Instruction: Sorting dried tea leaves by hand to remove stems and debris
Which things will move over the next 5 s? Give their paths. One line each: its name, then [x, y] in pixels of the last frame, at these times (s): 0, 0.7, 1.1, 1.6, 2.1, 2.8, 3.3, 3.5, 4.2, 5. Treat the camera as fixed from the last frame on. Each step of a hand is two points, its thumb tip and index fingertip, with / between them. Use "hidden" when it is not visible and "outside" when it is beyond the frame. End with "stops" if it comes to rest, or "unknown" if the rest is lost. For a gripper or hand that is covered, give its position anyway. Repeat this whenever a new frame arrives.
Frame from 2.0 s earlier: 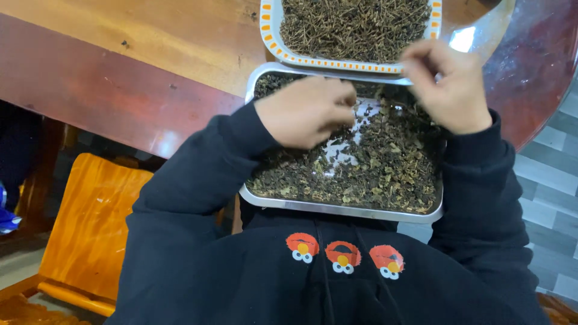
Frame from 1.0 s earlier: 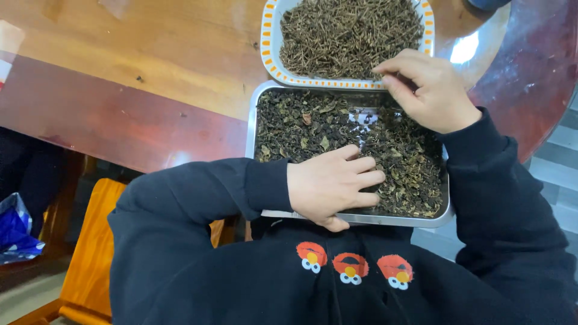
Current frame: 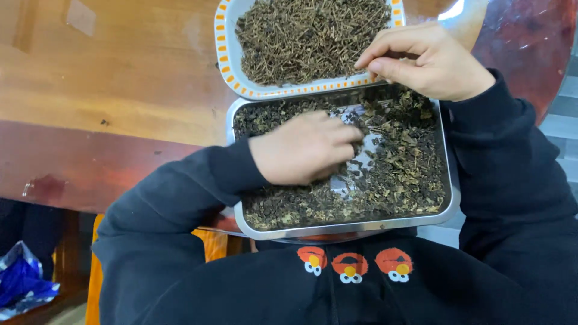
pile of dried tea leaves: [348, 162] [345, 160] [344, 162] [341, 162] [343, 162] [344, 161] [345, 160] [343, 161] [325, 171] [341, 154]
left hand: [338, 166]/[343, 158] [336, 152]/[326, 140] [331, 122]/[335, 116] [330, 127]/[316, 124] [325, 120]/[321, 118] [335, 176]/[316, 140] [334, 129]/[324, 124] [335, 142]/[324, 131] [310, 149]/[307, 143] [333, 144]/[323, 125]
right hand: [371, 66]/[361, 65] [376, 130]/[385, 124] [361, 116]/[347, 104] [359, 111]/[354, 110] [348, 118]/[350, 116] [354, 117]/[356, 116] [357, 113]/[356, 110] [355, 116]/[353, 116] [368, 101]/[366, 104] [370, 91]/[368, 90]

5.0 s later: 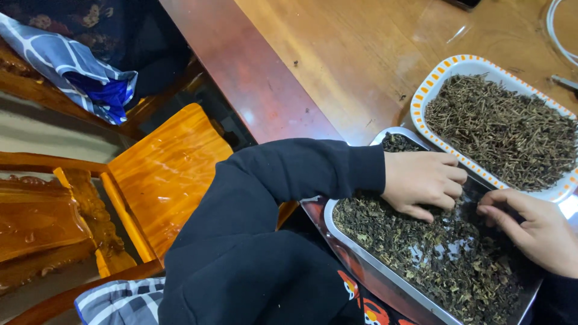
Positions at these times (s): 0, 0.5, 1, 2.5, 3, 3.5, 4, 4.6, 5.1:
pile of dried tea leaves: [430, 237] [434, 242] [443, 204] [447, 238] [441, 241] [439, 236] [438, 242] [449, 241] [434, 231]
left hand: [432, 224]/[438, 204] [462, 216]/[462, 202] [566, 324]/[564, 321] [459, 268]/[468, 246] [475, 203]/[466, 196] [455, 257]/[469, 223] [464, 236]/[460, 227] [475, 247]/[468, 226] [454, 228]/[442, 213]
right hand: [484, 212]/[481, 210] [482, 231]/[467, 223] [486, 174]/[422, 160] [565, 193]/[529, 171] [534, 202]/[505, 185] [529, 208]/[503, 191] [516, 213]/[491, 198] [546, 223]/[513, 203] [482, 237]/[485, 234]

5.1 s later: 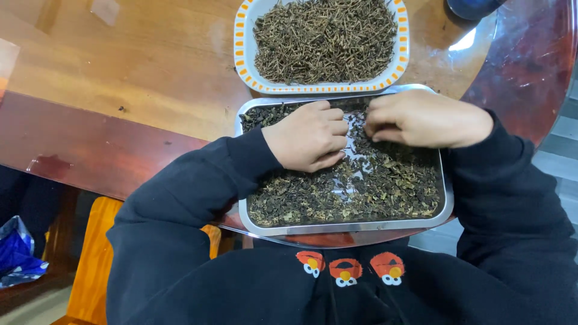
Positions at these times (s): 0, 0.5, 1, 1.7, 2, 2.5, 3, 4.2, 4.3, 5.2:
left hand: [346, 155]/[330, 149] [347, 168]/[353, 167] [350, 194]/[347, 176] [332, 200]/[339, 181] [323, 185]/[335, 178] [343, 164]/[336, 166] [348, 147]/[341, 147] [346, 130]/[355, 126] [345, 127]/[352, 128] [349, 119]/[344, 116]
right hand: [374, 142]/[375, 138] [376, 140]/[380, 137] [375, 124]/[381, 127] [369, 121]/[371, 123] [384, 69]/[377, 47] [380, 147]/[379, 145] [363, 176]/[361, 174] [416, 150]/[405, 109] [402, 156]/[387, 121] [381, 162]/[353, 163]

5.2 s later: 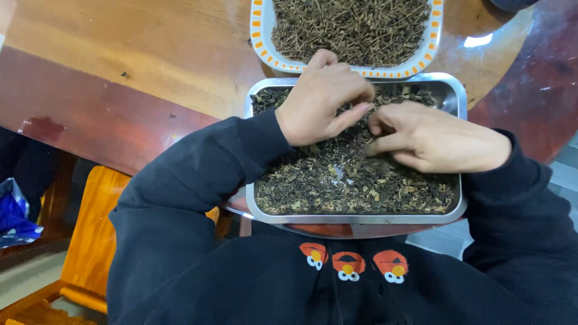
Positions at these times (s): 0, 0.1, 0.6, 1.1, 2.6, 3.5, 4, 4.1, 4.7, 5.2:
left hand: [371, 104]/[365, 100] [369, 104]/[373, 92] [356, 134]/[356, 132] [359, 132]/[361, 122] [360, 92]/[374, 86] [346, 67]/[364, 51] [342, 66]/[352, 65] [342, 65]/[347, 63] [334, 128]/[330, 132] [305, 128]/[304, 137]
right hand: [396, 153]/[366, 152] [409, 141]/[397, 148] [411, 116]/[394, 121] [411, 104]/[394, 111] [328, 174]/[295, 165] [385, 148]/[359, 145] [376, 153]/[370, 143] [368, 151]/[370, 146] [354, 144]/[362, 137] [362, 129]/[357, 117]

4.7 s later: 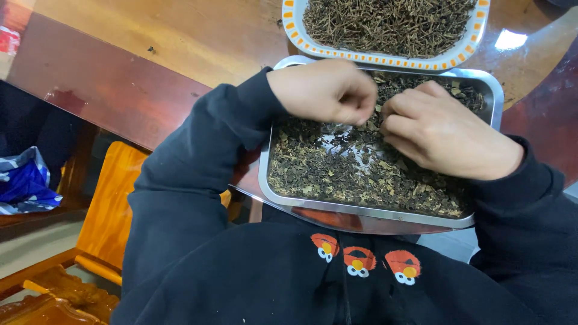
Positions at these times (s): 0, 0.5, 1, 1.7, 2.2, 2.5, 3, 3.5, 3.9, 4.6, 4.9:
left hand: [364, 120]/[360, 124] [330, 119]/[328, 128] [348, 125]/[346, 124] [374, 91]/[373, 90] [349, 53]/[350, 50] [341, 40]/[339, 39] [338, 45]/[339, 42] [337, 48]/[338, 47] [327, 41]/[326, 42] [337, 38]/[335, 38] [336, 39]/[334, 38]
right hand: [382, 139]/[391, 132] [392, 124]/[388, 110] [410, 78]/[419, 56] [425, 74]/[435, 61] [425, 78]/[441, 68] [420, 79]/[438, 64] [418, 81]/[437, 63] [420, 80]/[438, 65] [420, 78]/[437, 68] stops

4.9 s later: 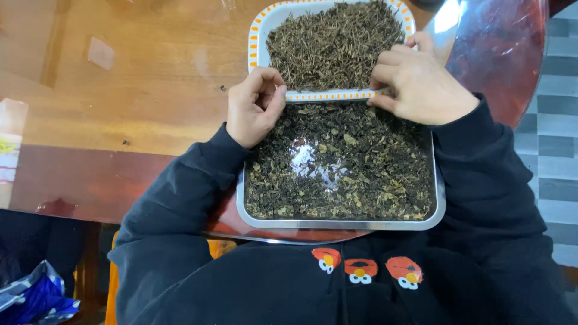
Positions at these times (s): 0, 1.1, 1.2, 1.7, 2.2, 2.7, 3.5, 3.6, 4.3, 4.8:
pile of dried tea leaves: [338, 162] [335, 155] [336, 154] [340, 152] [336, 150] [340, 152] stops
left hand: [283, 89]/[280, 89] [306, 128]/[308, 112] [299, 122]/[303, 110] [284, 135]/[290, 136] [294, 148]/[311, 151] [318, 174]/[316, 180] [328, 183]/[308, 167] [333, 179]/[303, 165] [318, 172]/[309, 163] [319, 173]/[333, 146]
right hand: [369, 102]/[380, 92] [342, 172]/[339, 178] [336, 171]/[338, 179] [338, 173]/[345, 178] [369, 162]/[354, 158] [366, 168]/[361, 164] [379, 159]/[371, 156] [377, 163]/[369, 160] [367, 169]/[369, 171] [376, 164]/[377, 167]

